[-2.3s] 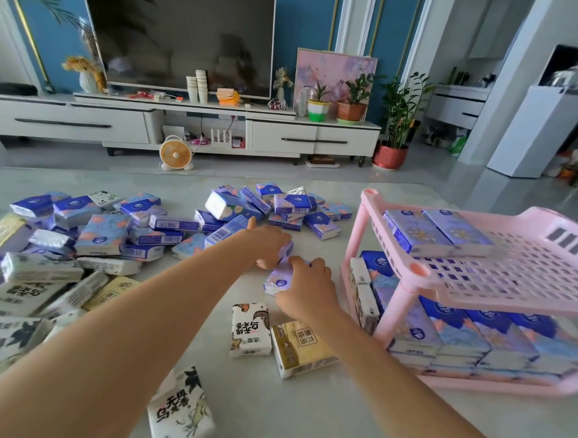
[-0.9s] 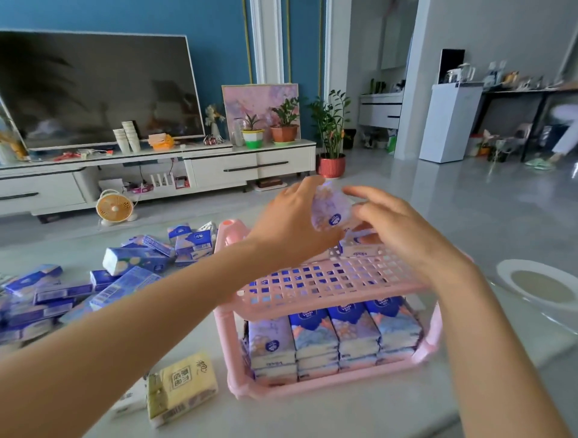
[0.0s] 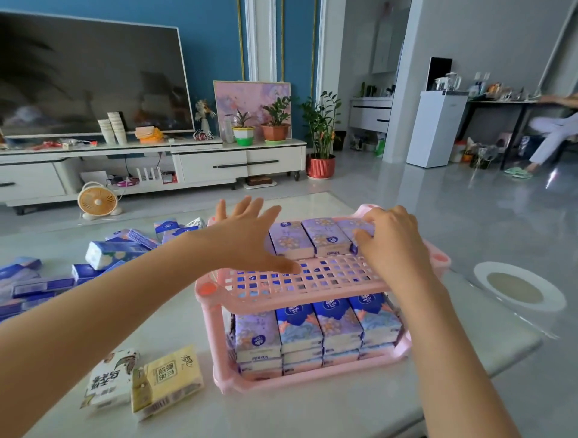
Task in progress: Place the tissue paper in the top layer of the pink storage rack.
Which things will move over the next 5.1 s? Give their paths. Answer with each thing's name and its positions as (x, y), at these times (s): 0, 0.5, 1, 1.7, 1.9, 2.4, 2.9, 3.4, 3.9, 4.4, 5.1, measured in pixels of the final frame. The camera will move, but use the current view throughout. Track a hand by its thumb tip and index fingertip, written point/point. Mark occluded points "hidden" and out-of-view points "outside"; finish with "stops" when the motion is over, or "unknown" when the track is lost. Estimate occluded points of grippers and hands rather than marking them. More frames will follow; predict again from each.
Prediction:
light blue and coral tissue pack: (43, 287) (43, 287) (43, 287) (43, 287) (43, 287) (43, 287) (19, 248) (102, 218) (247, 272) (251, 274) (256, 278)
navy and lavender Vinda tissue pack: (18, 306) (18, 306) (18, 306) (18, 306) (18, 306) (18, 306) (9, 272) (61, 233) (179, 222) (188, 226) (196, 234)
left hand: (297, 267)/(280, 202) (288, 265)/(273, 214) (287, 259)/(292, 218) (118, 201)/(125, 184) outside (36, 320)/(41, 266) (27, 272)/(4, 253) (76, 180)/(119, 232) (173, 203)/(189, 220) (182, 207)/(196, 225) (192, 216)/(204, 234)
right hand: (363, 224)/(364, 216) (363, 239)/(351, 229) (317, 243)/(310, 220) (223, 199)/(195, 183) (67, 275)/(9, 289) (107, 310)/(76, 319) (60, 318)/(42, 314) (88, 226)/(113, 160) (258, 259)/(278, 272) (225, 273)/(226, 282) (231, 277)/(234, 282)

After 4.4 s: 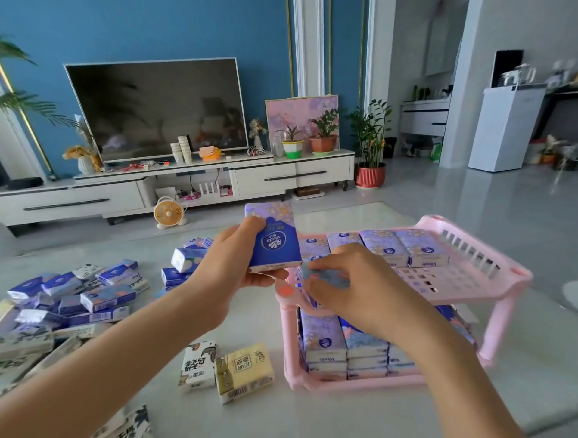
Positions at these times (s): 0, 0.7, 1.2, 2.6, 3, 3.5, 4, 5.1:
navy and lavender Vinda tissue pack: (272, 236) (278, 243) (380, 234) (372, 280) stops
navy and lavender Vinda tissue pack: (173, 275) (173, 275) (173, 275) (173, 275) (173, 275) (173, 275) (177, 279) (173, 312)
light blue and coral tissue pack: (107, 296) (107, 296) (107, 296) (107, 296) (107, 296) (107, 296) (107, 296) (81, 298)
left hand: (264, 220)/(276, 235) (273, 228)/(283, 243) (346, 208)/(340, 229) (374, 262)/(363, 241) (316, 196)/(318, 191) (125, 276)/(138, 265) (171, 270)/(160, 272) (126, 298)/(114, 283)
right hand: (302, 277)/(301, 286) (305, 281)/(306, 286) (388, 229)/(380, 213) (394, 253)/(391, 243) (378, 231)/(369, 208) (197, 312)/(177, 309) (214, 298)/(200, 292) (178, 306)/(168, 296)

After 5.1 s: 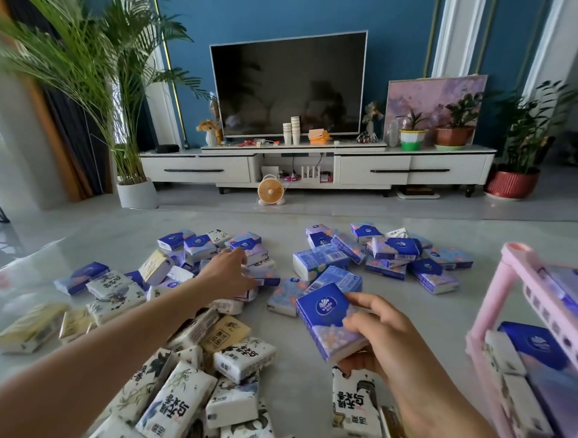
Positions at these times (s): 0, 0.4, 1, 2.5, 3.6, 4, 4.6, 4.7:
navy and lavender Vinda tissue pack: (331, 321) (443, 307) outside outside outside stops
light blue and coral tissue pack: (215, 264) (287, 238) outside outside outside hidden hidden outside
left hand: (259, 278)/(248, 258) (294, 251)/(282, 220) outside outside outside outside outside outside
right hand: (340, 317)/(331, 300) (527, 361)/(500, 258) outside outside unknown

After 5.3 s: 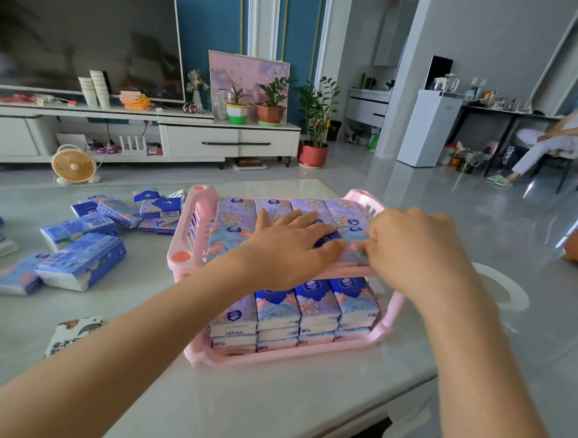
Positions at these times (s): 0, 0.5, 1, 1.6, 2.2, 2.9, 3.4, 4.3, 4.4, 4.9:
pink two-tier storage rack: (294, 275) (294, 275) (294, 275) (294, 275) (280, 283) (277, 274) stops
light blue and coral tissue pack: (361, 248) hidden hidden hidden hidden hidden hidden (337, 256) stops
light blue and coral tissue pack: (23, 274) (23, 274) (23, 274) (23, 274) (23, 274) (8, 272) outside (173, 212) (173, 212) (190, 204)
navy and light blue Vinda tissue pack: hidden hidden hidden hidden hidden hidden hidden (179, 165) (189, 170) (251, 201)
left hand: (338, 241)/(337, 226) (282, 215)/(268, 193) (277, 233)/(271, 212) (199, 236)/(203, 256) (155, 232)/(160, 253) outside outside (180, 179)/(174, 130) (193, 189)/(193, 129) (192, 216)/(212, 182)
right hand: (360, 227)/(374, 237) (290, 212)/(300, 191) (293, 214)/(301, 196) (297, 217)/(305, 198) (261, 218)/(282, 200) outside/(6, 247) outside (168, 197)/(198, 128) (175, 186)/(193, 134) (240, 204)/(251, 174)

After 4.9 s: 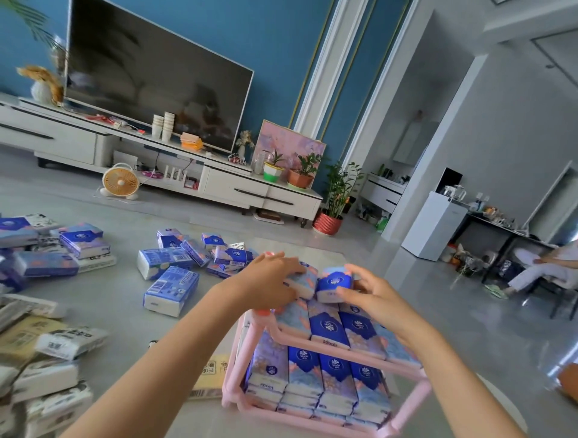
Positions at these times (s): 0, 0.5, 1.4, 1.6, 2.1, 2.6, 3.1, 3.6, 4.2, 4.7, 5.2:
navy and lavender Vinda tissue pack: hidden hidden hidden hidden (222, 249) (149, 255) (136, 254) (152, 194) (304, 236) (367, 260) (401, 294)
navy and light blue Vinda tissue pack: (202, 241) (202, 241) (202, 241) (202, 241) (202, 241) (200, 242) (198, 243) (196, 208) (363, 291) (355, 294) (355, 294)
left hand: (296, 286)/(309, 261) (298, 280)/(303, 259) (202, 242)/(205, 245) (119, 261)/(130, 260) (151, 234)/(148, 237) (152, 244)/(155, 247) (135, 249)/(137, 250) (142, 184)/(150, 191) (300, 228)/(303, 234) (367, 251)/(365, 265) (364, 291)/(365, 285)
right hand: (333, 286)/(337, 262) (324, 287)/(326, 267) (237, 246)/(233, 216) (176, 252)/(172, 230) (207, 249)/(233, 241) (143, 251)/(136, 228) (178, 248)/(193, 245) (199, 188)/(217, 174) (370, 274)/(372, 280) (361, 277)/(364, 248) (398, 306)/(405, 285)

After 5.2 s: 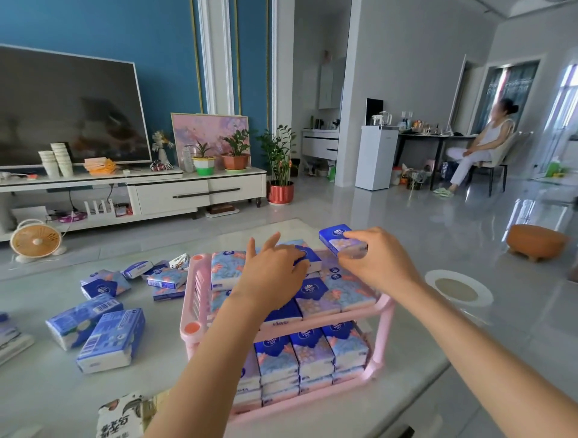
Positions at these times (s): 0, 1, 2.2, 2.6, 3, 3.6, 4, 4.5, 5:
navy and lavender Vinda tissue pack: (343, 240) hidden (327, 251) stops
light blue and coral tissue pack: (168, 277) (168, 277) (168, 277) (168, 277) (168, 277) (158, 281) (166, 306) (76, 243) (224, 313)
blue patterned tissue pack: (169, 293) (169, 293) (169, 293) (169, 293) (169, 293) (173, 310) (176, 323) (75, 281) (128, 242)
left hand: (304, 254)/(306, 246) (288, 265)/(277, 243) (263, 264)/(263, 246) (155, 254)/(163, 236) (73, 332)/(80, 326) (63, 342)/(81, 320) (54, 328)/(70, 300) (118, 281)/(107, 273) (137, 248)/(149, 252)
right hand: (342, 253)/(344, 230) (292, 261)/(293, 238) (276, 264)/(282, 240) (219, 233)/(220, 218) (34, 323)/(46, 301) (147, 301)/(158, 282) (158, 328)/(168, 318) (32, 243)/(51, 259) (215, 286)/(252, 274)

